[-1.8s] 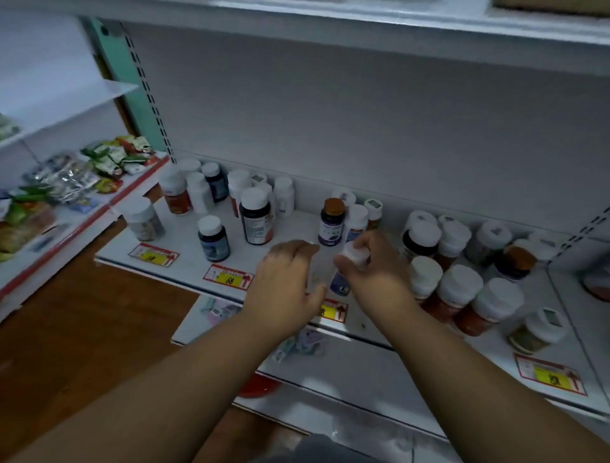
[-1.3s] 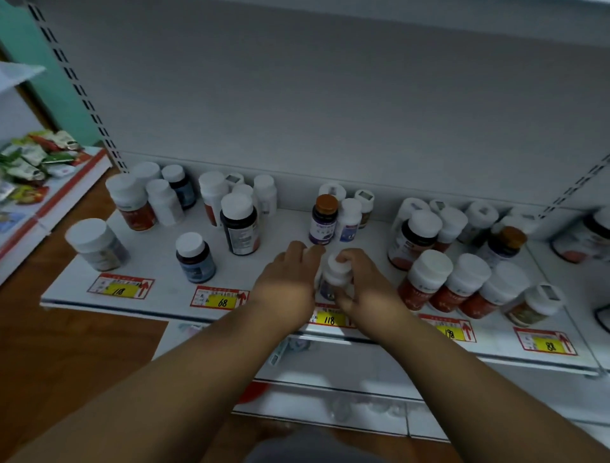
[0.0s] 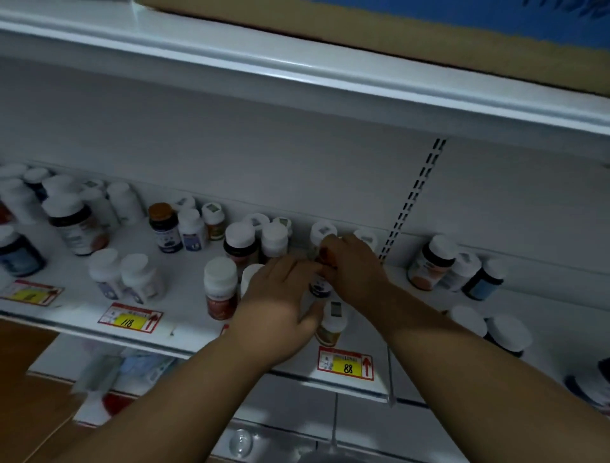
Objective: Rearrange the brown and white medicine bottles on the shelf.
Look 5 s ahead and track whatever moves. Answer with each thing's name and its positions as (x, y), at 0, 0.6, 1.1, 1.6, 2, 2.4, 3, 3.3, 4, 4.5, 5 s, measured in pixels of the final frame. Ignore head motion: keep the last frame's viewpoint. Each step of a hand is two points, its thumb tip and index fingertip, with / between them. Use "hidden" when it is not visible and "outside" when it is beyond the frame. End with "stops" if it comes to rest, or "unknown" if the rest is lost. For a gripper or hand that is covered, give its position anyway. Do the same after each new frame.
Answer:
dark bottle with brown cap and purple label: (324, 273) (356, 320) outside outside outside (600, 335) (596, 340) (584, 350) stops
small dark bottle with blue label and white cap: (485, 280) (485, 280) (485, 280) (485, 280) (485, 280) (485, 280) (485, 280) (487, 280) (539, 287) (464, 360) outside
left hand: (318, 299)/(317, 267) (373, 343)/(377, 305) outside outside outside outside outside (599, 352)/(584, 329) (577, 319)/(532, 274) (547, 410)/(477, 348) outside
right hand: (319, 267)/(326, 254) (369, 290)/(373, 279) outside outside outside outside outside (526, 282)/(525, 282) (580, 270)/(578, 267) (498, 344)/(496, 327) outside

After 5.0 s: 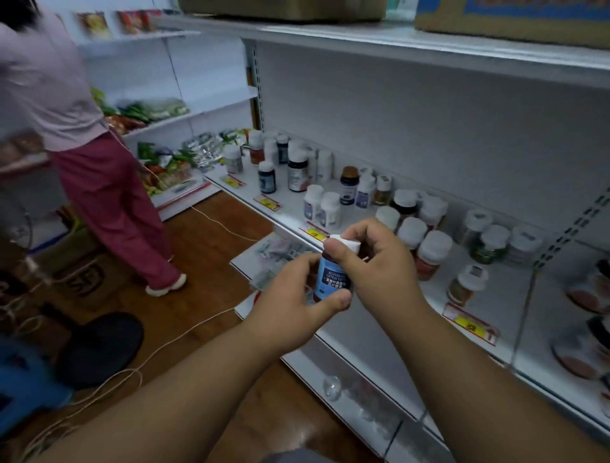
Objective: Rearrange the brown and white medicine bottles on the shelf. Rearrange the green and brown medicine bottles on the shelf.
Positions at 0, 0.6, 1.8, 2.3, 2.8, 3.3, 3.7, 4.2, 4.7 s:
small dark bottle with blue label and white cap: (335, 271) (282, 190) (271, 174) (262, 161) hidden hidden hidden hidden hidden
large dark bottle with white cap and orange-white label: (593, 286) (593, 286) (593, 286) (593, 286) (593, 286) (593, 286) (602, 284) (609, 286) outside
left hand: (351, 292)/(337, 260) (284, 199)/(274, 183) (261, 177)/(271, 163) (293, 180)/(303, 169) (433, 264)/(446, 252) (576, 284)/(603, 268) outside outside outside
right hand: (329, 242)/(345, 246) (273, 175)/(285, 171) (272, 182)/(279, 169) (313, 166)/(325, 164) (471, 264)/(484, 261) outside outside outside outside

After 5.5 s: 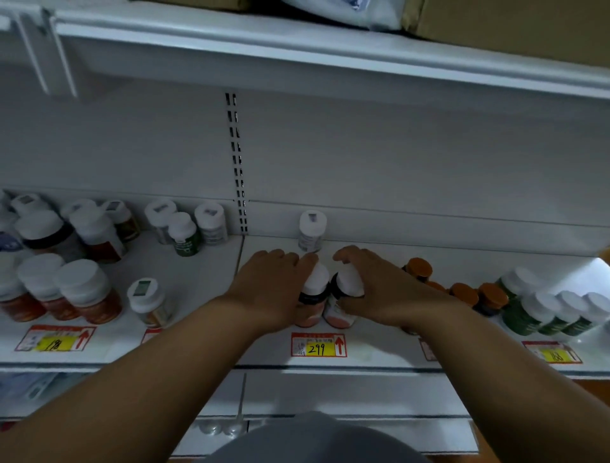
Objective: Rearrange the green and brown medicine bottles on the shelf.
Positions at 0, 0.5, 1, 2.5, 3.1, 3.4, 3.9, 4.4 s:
white bottle with pale label and stickered cap: (312, 231) (304, 236) (303, 216) outside outside outside outside outside
left hand: (325, 299)/(318, 245) (285, 274)/(268, 247) (264, 264)/(251, 225) outside outside outside outside (557, 432)/(506, 393)
right hand: (338, 297)/(332, 256) (310, 234)/(309, 220) (301, 201)/(312, 197) outside outside outside outside (592, 379)/(578, 342)

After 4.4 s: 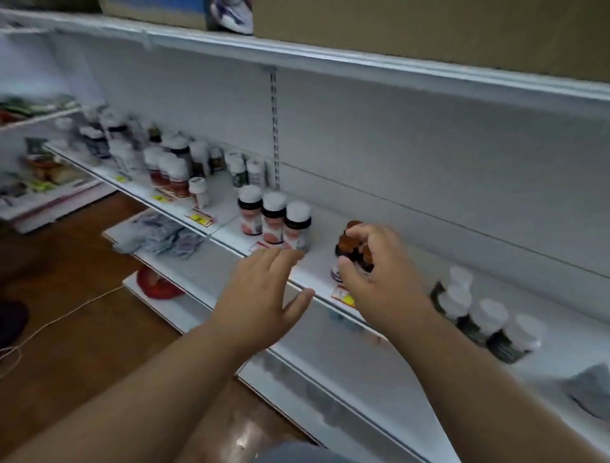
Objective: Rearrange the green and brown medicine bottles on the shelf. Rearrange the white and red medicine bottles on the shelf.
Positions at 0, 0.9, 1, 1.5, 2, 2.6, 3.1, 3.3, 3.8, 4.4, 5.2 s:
small white bottle with green label: (238, 173) (238, 173) (238, 173) (236, 177) (240, 186) (427, 284) (519, 281) (488, 291) (473, 296) hidden hidden
left hand: (313, 290)/(300, 259) (165, 183)/(163, 174) (157, 175)/(162, 170) (173, 173)/(179, 162) (212, 180)/(235, 170) (399, 282)/(414, 255) (502, 311)/(493, 260) (507, 319)/(477, 254) (499, 325)/(481, 267) (462, 269)/(442, 230) (173, 191)/(173, 174)
right hand: (341, 258)/(344, 233) (203, 151)/(211, 143) (217, 157)/(229, 154) (226, 167)/(234, 158) (233, 164)/(238, 153) (435, 266)/(444, 258) (530, 271)/(546, 267) (497, 287)/(507, 281) (492, 279)/(494, 283) (473, 243)/(467, 236) (200, 159)/(208, 156)

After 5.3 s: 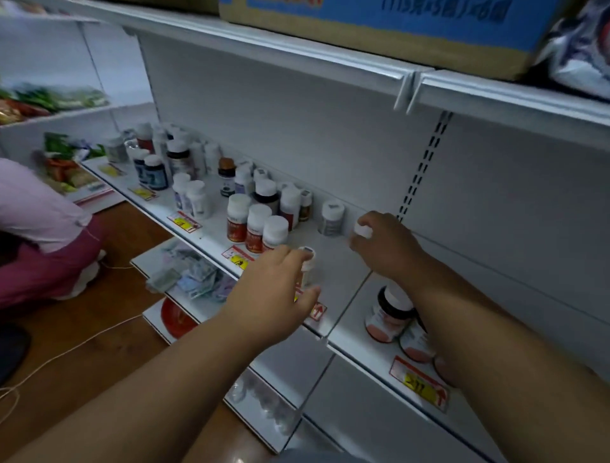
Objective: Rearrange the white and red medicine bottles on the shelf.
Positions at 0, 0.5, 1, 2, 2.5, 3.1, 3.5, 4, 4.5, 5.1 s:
white bottle with gold-trimmed label: (363, 232) (342, 232) (314, 232) (191, 206) (56, 152) (98, 137) (123, 153) stops
left hand: (320, 284)/(311, 253) (295, 239)/(299, 218) (263, 221)/(276, 200) (169, 229)/(186, 212) (43, 171)/(62, 159) (83, 145)/(90, 132) (106, 152)/(123, 138) (115, 152)/(132, 135) (101, 132)/(115, 119) (175, 168)/(199, 159)
right hand: (349, 235)/(357, 226) (353, 229)/(364, 217) (324, 212)/(327, 216) (193, 188)/(192, 181) (49, 141)/(55, 130) (89, 132)/(96, 124) (111, 151)/(123, 142) (113, 150)/(124, 140) (107, 118)/(113, 113) (187, 163)/(203, 160)

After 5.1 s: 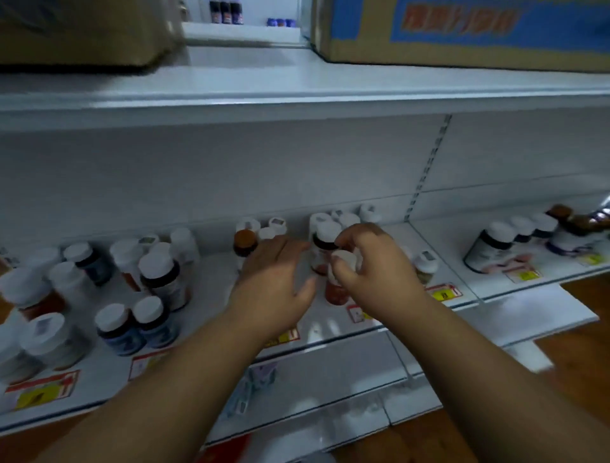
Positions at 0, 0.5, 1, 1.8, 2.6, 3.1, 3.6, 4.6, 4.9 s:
white bottle with gold-trimmed label: (369, 215) (369, 215) (369, 220) (420, 211) (222, 349) outside outside outside outside
left hand: (314, 278)/(305, 249) (376, 248)/(364, 224) (398, 233)/(374, 220) (391, 223)/(378, 224) (177, 395)/(180, 373) outside (19, 388)/(19, 343) (13, 380)/(8, 337) outside
right hand: (334, 259)/(337, 244) (393, 224)/(393, 213) (376, 224)/(371, 211) (424, 180)/(400, 189) (200, 315)/(205, 320) outside outside outside/(10, 259) outside/(6, 252)

